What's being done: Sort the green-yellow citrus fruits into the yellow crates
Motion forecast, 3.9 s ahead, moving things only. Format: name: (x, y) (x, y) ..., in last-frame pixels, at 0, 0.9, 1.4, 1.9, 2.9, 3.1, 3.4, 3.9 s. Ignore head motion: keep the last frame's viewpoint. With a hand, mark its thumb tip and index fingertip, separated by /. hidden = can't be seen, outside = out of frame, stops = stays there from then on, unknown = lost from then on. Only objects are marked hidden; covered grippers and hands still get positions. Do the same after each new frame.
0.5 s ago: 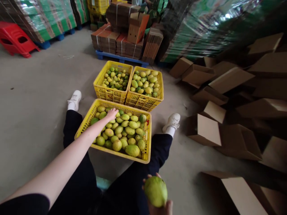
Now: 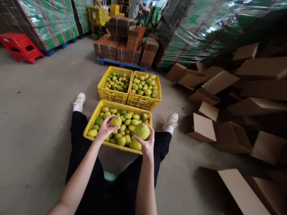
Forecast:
large round green citrus: (142, 131) (126, 143) (125, 136) (126, 135) (128, 138) (128, 140) (127, 138) (125, 144)
small yellow-green citrus: (116, 122) (112, 138) (109, 134) (112, 133) (107, 135) (107, 137) (106, 134) (104, 140)
left hand: (120, 127)/(116, 118) (111, 127)/(117, 136) (110, 140)/(106, 128) (111, 129)/(113, 127) (105, 124)/(111, 128) (107, 126)/(109, 130) (107, 127)/(109, 126) (106, 130)/(107, 132)
right hand: (134, 136)/(145, 127) (134, 132)/(118, 143) (120, 145)/(133, 132) (131, 138)/(129, 133) (138, 134)/(128, 130) (137, 134)/(129, 132) (136, 131)/(129, 130) (131, 133)/(126, 134)

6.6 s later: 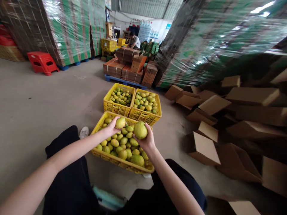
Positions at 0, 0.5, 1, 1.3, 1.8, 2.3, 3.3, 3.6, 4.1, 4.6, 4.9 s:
large round green citrus: (140, 130) (138, 129) (137, 127) (139, 125) (138, 120) (136, 121) (139, 116) (138, 117) (138, 122) (136, 120) (138, 117)
small yellow-green citrus: (120, 123) (115, 114) (118, 116) (122, 119) (121, 118) (122, 117) (128, 113) (127, 115) stops
left hand: (120, 117)/(124, 118) (113, 109)/(119, 112) (118, 111)/(120, 114) (121, 114)/(126, 116) (119, 113)/(126, 114) (119, 112)/(126, 116) (127, 117)/(125, 109) (125, 115)/(125, 113) (127, 115)/(128, 116) (127, 118)/(127, 114) (126, 120)/(126, 111)
right hand: (143, 123)/(142, 123) (143, 125)/(139, 124) (141, 121)/(137, 121) (142, 119)/(137, 119) (142, 115)/(135, 117) (140, 115)/(133, 119) (136, 122)/(143, 113) (139, 119)/(140, 115) (141, 115)/(137, 117) (137, 117)/(137, 116) (136, 120)/(141, 114)

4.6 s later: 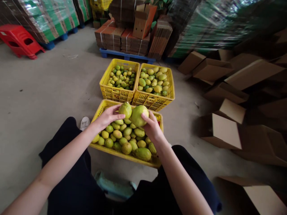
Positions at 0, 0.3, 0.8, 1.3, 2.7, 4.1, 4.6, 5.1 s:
large round green citrus: (139, 116) (143, 113) (136, 121) (137, 122) (139, 126) (141, 119) (139, 118) (133, 125)
small yellow-green citrus: (125, 110) (126, 111) (121, 116) (122, 116) (119, 118) (123, 115) (124, 114) (120, 123)
left hand: (126, 116)/(127, 107) (125, 117)/(125, 104) (128, 115)/(125, 112) (120, 110)/(126, 108) (119, 110)/(124, 112) (125, 118)/(123, 109) (122, 115)/(124, 105) (119, 110)/(128, 112)
right hand: (141, 113)/(141, 110) (138, 118)/(147, 107) (134, 117)/(137, 115) (142, 114)/(136, 112) (143, 113)/(136, 115) (135, 120)/(143, 111) (136, 123)/(144, 111) (138, 120)/(135, 115)

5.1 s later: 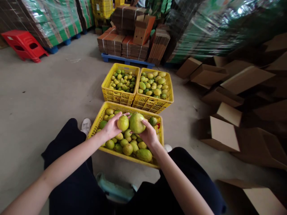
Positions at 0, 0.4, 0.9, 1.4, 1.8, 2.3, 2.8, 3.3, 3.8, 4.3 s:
large round green citrus: (137, 123) (137, 123) (144, 121) (163, 116) (159, 119) (136, 143) (152, 110) (163, 86) stops
small yellow-green citrus: (123, 123) (122, 122) (121, 121) (123, 115) hidden hidden hidden hidden hidden hidden
left hand: (122, 111)/(130, 113) (126, 117)/(127, 116) (122, 112)/(128, 116) (123, 106)/(126, 109) (120, 114)/(119, 116) (114, 142)/(114, 144) (113, 142)/(115, 144) (113, 142)/(113, 145) (110, 150)/(111, 142) (119, 145)/(114, 139)
right hand: (141, 120)/(137, 116) (134, 126)/(137, 116) (148, 120)/(142, 114) (166, 114)/(163, 110) (161, 118)/(158, 113) (135, 137)/(136, 137) unknown

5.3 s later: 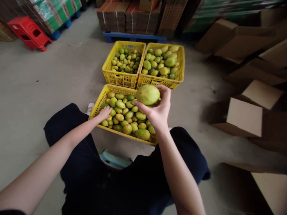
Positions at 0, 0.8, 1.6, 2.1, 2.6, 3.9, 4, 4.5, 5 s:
large oval green citrus: (148, 95) (154, 99) (144, 101) (143, 99) (138, 88) (139, 86) (140, 87) (138, 91) (138, 99)
elongated blemished yellow-green citrus: (120, 105) hidden (124, 93) (127, 96) (124, 84) (125, 90) (124, 90) (122, 93) (119, 92)
right hand: (138, 100)/(152, 83) (163, 90)/(149, 86) (142, 101)/(146, 93) (134, 104)/(149, 89) (136, 92)/(146, 85) (144, 84)/(142, 80) (140, 85)/(141, 82) (139, 85)/(141, 86) (153, 82)/(136, 89)

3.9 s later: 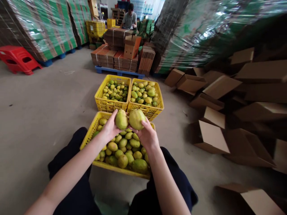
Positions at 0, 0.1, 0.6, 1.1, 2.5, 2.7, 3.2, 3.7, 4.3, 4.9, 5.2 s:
large oval green citrus: (137, 119) (138, 120) (136, 124) (137, 131) (134, 137) (135, 137) (135, 138) (134, 137) (133, 128) (135, 123) (140, 123)
elongated blemished yellow-green citrus: (121, 119) (121, 120) (119, 122) (115, 123) (120, 132) (121, 132) (122, 134) (121, 133) (116, 122) (122, 118) (125, 118)
left hand: (119, 109)/(125, 113) (119, 108)/(124, 113) (117, 113)/(122, 115) (115, 110)/(120, 116) (124, 124)/(130, 130) (126, 128)/(132, 132) (123, 129)/(133, 132) (124, 122)/(128, 129) (116, 112)/(118, 115) (130, 121)/(125, 110) (132, 118)/(128, 113)
right hand: (142, 119)/(138, 114) (138, 120)/(137, 115) (138, 120)/(137, 119) (148, 117)/(134, 122) (141, 133)/(132, 127) (141, 137)/(133, 128) (142, 137)/(133, 129) (139, 130)/(130, 128) (136, 116)/(132, 120) (139, 118)/(137, 119) (148, 116)/(140, 115)

